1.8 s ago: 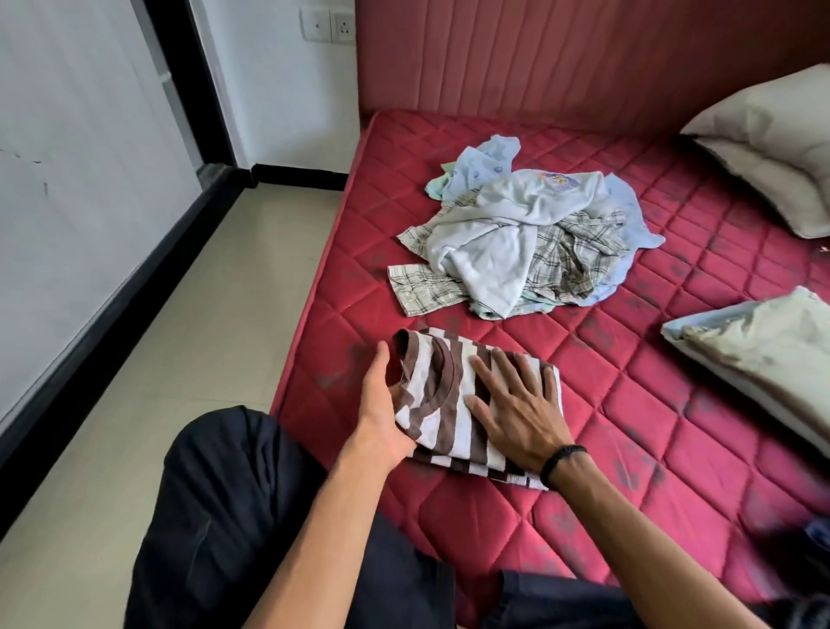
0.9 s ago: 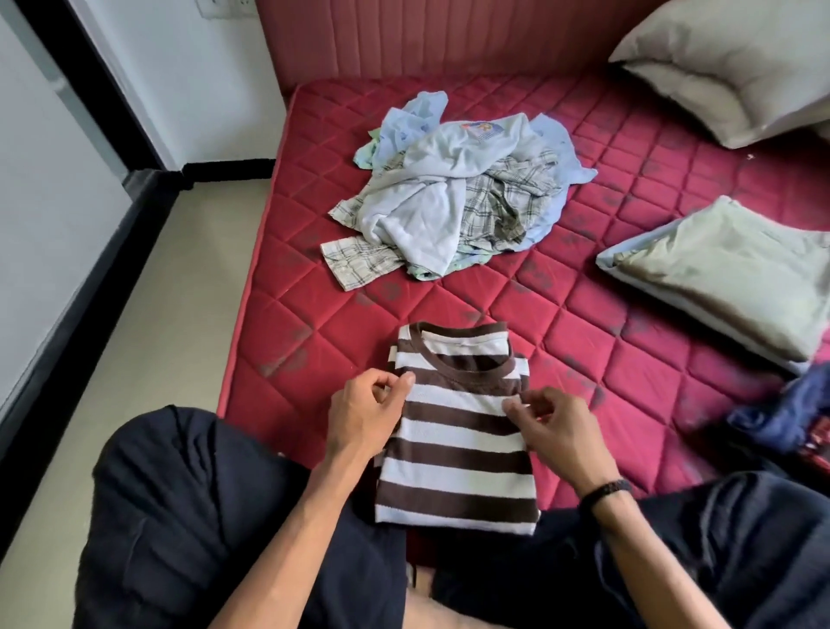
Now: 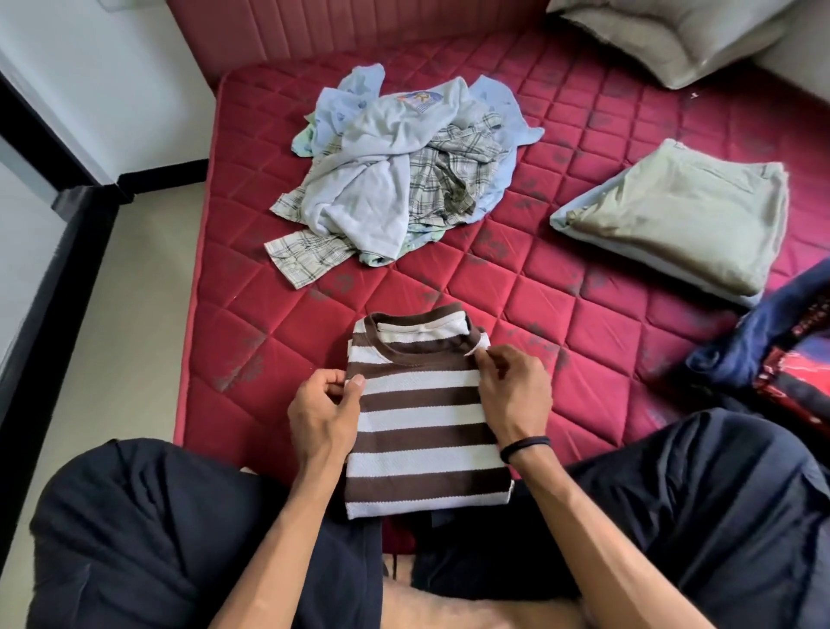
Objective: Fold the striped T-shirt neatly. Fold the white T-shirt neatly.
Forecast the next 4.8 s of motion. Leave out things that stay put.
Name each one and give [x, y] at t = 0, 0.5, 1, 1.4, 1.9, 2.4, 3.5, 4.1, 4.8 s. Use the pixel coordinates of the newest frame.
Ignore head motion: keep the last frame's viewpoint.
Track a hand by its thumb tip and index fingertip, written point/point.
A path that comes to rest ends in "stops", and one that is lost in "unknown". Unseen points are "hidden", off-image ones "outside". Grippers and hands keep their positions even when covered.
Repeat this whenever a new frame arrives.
brown and white striped T-shirt: [423, 415] [441, 402] outside outside outside [789, 347] stops
white T-shirt with R logo: [373, 162] [373, 162] [373, 162] [373, 162] [373, 162] [373, 162] [369, 175] [424, 257] [460, 325]
left hand: [358, 377]/[349, 382] [396, 361]/[395, 382] [794, 232]/[749, 254] [813, 314]/[778, 318] [829, 313]/[795, 293] [604, 289]/[602, 257] [357, 268]/[347, 253] [397, 315]/[397, 281] [419, 210]/[426, 195]
right hand: [479, 355]/[481, 359] [501, 356]/[512, 380] outside outside outside [595, 306]/[607, 270] [381, 251]/[389, 257] [466, 376]/[458, 381] [514, 285]/[514, 280]

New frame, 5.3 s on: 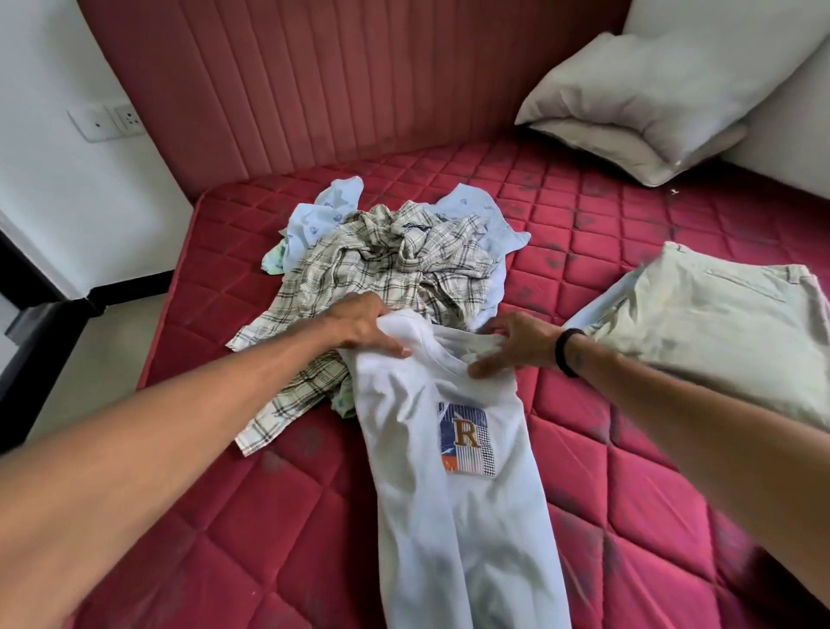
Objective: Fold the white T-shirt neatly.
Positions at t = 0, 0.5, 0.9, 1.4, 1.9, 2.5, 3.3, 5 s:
white T-shirt with R logo: [456, 480] [381, 398] outside [650, 240] outside [464, 459] [332, 520] [397, 570]
left hand: [408, 356]/[384, 339] [237, 193]/[176, 176] unknown
right hand: [470, 372]/[477, 344] [568, 262]/[569, 226] unknown

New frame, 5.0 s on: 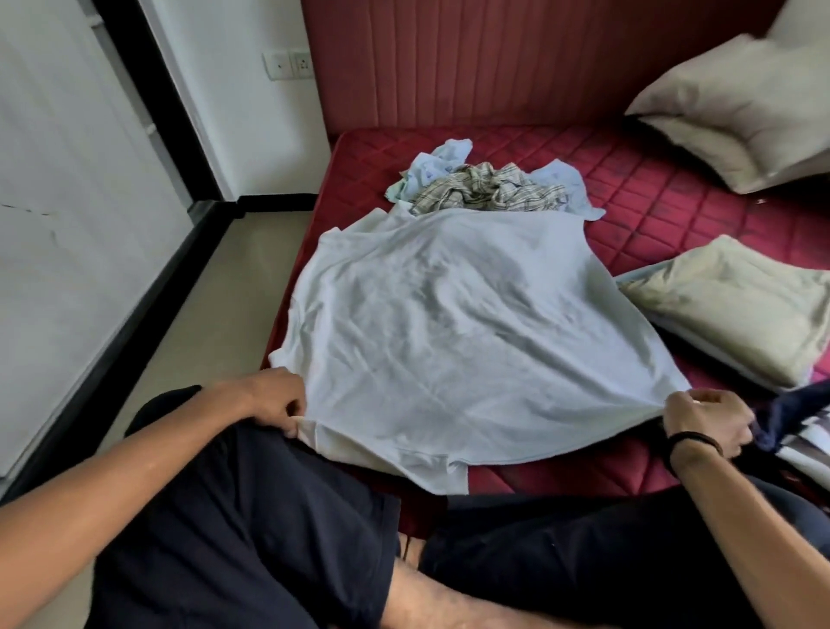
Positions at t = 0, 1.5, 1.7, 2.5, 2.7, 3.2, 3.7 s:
white T-shirt with R logo: [467, 337] [453, 286] [443, 314] [440, 326] [435, 325] [394, 318] [425, 324]
left hand: [292, 434]/[284, 426] [263, 358]/[303, 331] [240, 367]/[272, 343] [296, 347]/[283, 337] [299, 332]/[293, 319] [309, 370]/[301, 316] [328, 358]/[299, 370]
right hand: [682, 403]/[684, 395] [621, 352]/[600, 348] [632, 394]/[611, 390] [557, 362]/[564, 349] [383, 433]/[387, 384] [352, 394]/[340, 400] [356, 348]/[370, 360]

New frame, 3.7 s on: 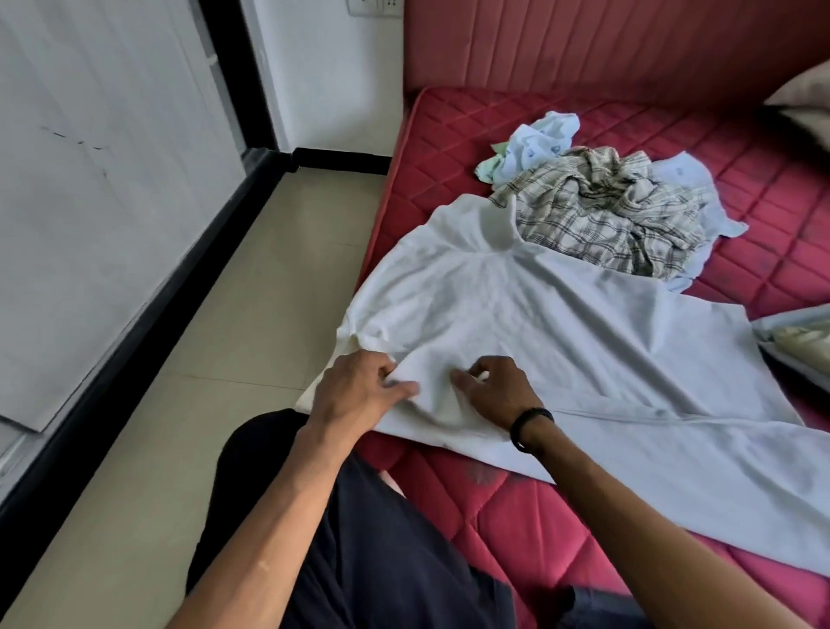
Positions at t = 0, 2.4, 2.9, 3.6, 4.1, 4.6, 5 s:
white T-shirt with R logo: [571, 370] [561, 414] [588, 421] [565, 418] [557, 415] [521, 403] [485, 393]
left hand: [424, 383]/[387, 393] [297, 384]/[300, 367] [353, 396]/[340, 397] [317, 398]/[316, 380] [494, 397]/[480, 350] [587, 368]/[603, 403] [582, 420]/[590, 404]
right hand: [453, 369]/[466, 385] outside unknown

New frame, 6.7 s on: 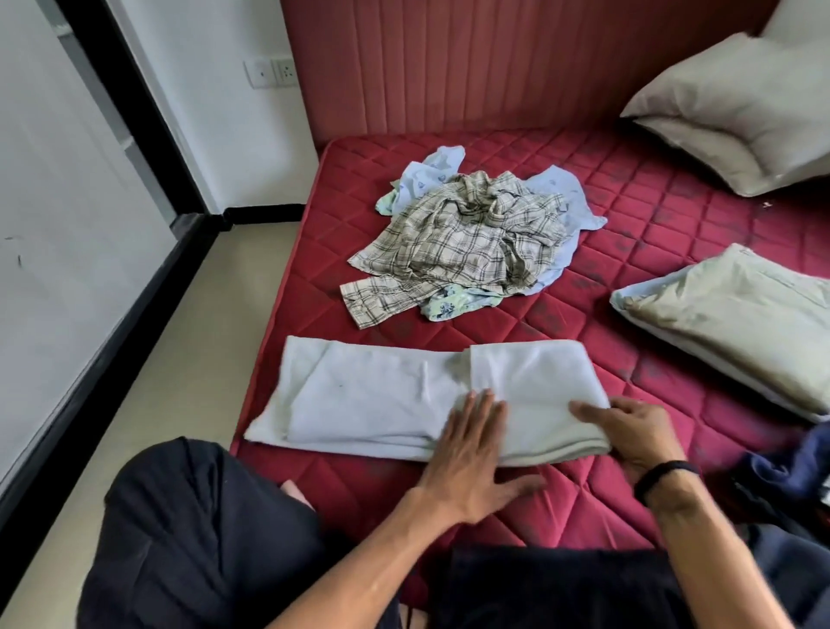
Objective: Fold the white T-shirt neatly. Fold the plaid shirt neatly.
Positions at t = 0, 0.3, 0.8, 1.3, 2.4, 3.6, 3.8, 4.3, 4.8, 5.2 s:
white T-shirt with R logo: [434, 399] [482, 407] [424, 381] [434, 390] [802, 503] outside outside hidden hidden hidden
plaid shirt: [460, 237] [460, 237] [460, 237] [460, 237] [460, 237] [460, 237] [460, 237] [460, 237] [439, 233] [438, 371]
left hand: [540, 478]/[498, 403] [560, 345]/[580, 383] [377, 382]/[386, 372] [437, 382]/[422, 357] [721, 395]/[777, 418] [814, 473]/[807, 464] [581, 423]/[576, 422] [392, 355]/[383, 350] [365, 288]/[364, 289] [436, 336]/[412, 284]
right hand: [570, 417]/[577, 413] [591, 356]/[603, 366] [413, 423]/[432, 367] [468, 398]/[504, 381] outside/[821, 450] outside outside [453, 321]/[460, 295] [410, 300]/[420, 307] [479, 398]/[481, 416]

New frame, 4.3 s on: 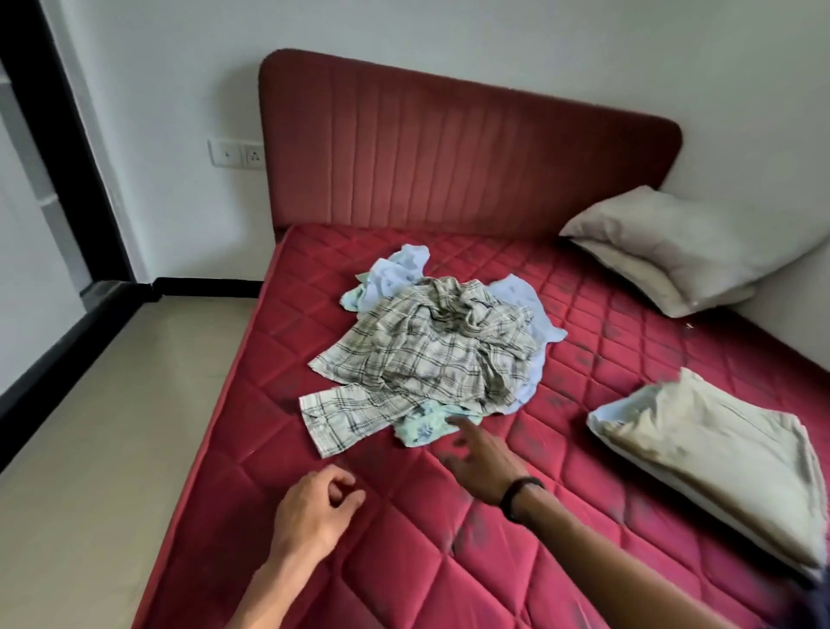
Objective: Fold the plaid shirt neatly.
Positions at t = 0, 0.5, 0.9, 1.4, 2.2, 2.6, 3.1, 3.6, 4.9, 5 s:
plaid shirt: [428, 350] [420, 346] [424, 526] [431, 485] [761, 230] outside hidden [436, 591] [439, 563] [442, 564]
left hand: [364, 499]/[354, 493] [339, 413]/[336, 413] [428, 485]/[400, 416] [395, 383]/[390, 373] outside unknown
right hand: [441, 456]/[445, 422] [387, 423]/[397, 430] [481, 572]/[482, 596] [553, 391]/[554, 392] outside unknown

